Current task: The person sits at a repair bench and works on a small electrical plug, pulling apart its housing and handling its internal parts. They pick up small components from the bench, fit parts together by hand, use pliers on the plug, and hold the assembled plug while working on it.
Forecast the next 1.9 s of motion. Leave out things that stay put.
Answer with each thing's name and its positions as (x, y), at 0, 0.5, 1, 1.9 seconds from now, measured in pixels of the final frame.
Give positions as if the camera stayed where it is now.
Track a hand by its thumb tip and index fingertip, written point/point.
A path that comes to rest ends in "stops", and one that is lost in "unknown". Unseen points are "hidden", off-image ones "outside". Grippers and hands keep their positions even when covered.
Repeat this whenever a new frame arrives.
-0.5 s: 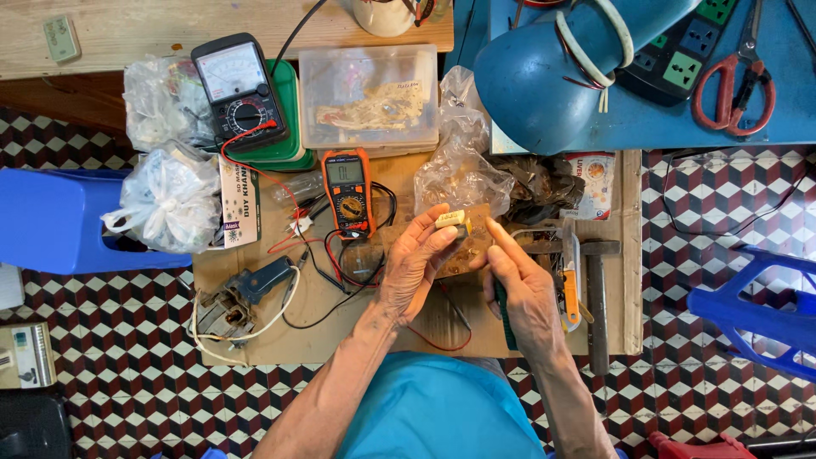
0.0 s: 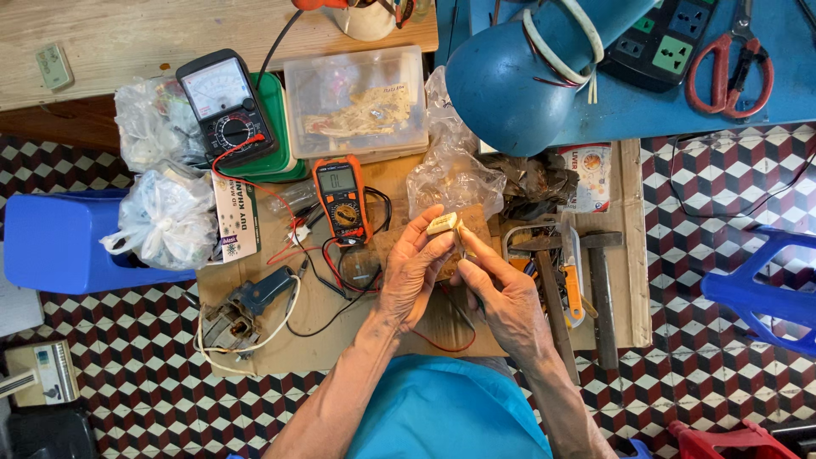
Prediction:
green-handled pliers: (473, 283) (474, 282) (476, 288) (487, 302)
left hand: (443, 241)/(439, 211) (443, 241)/(434, 213) (448, 243)/(435, 219) (421, 245)/(422, 228)
right hand: (467, 269)/(464, 231) (466, 265)/(462, 233) (469, 257)/(468, 229) (484, 258)/(470, 240)

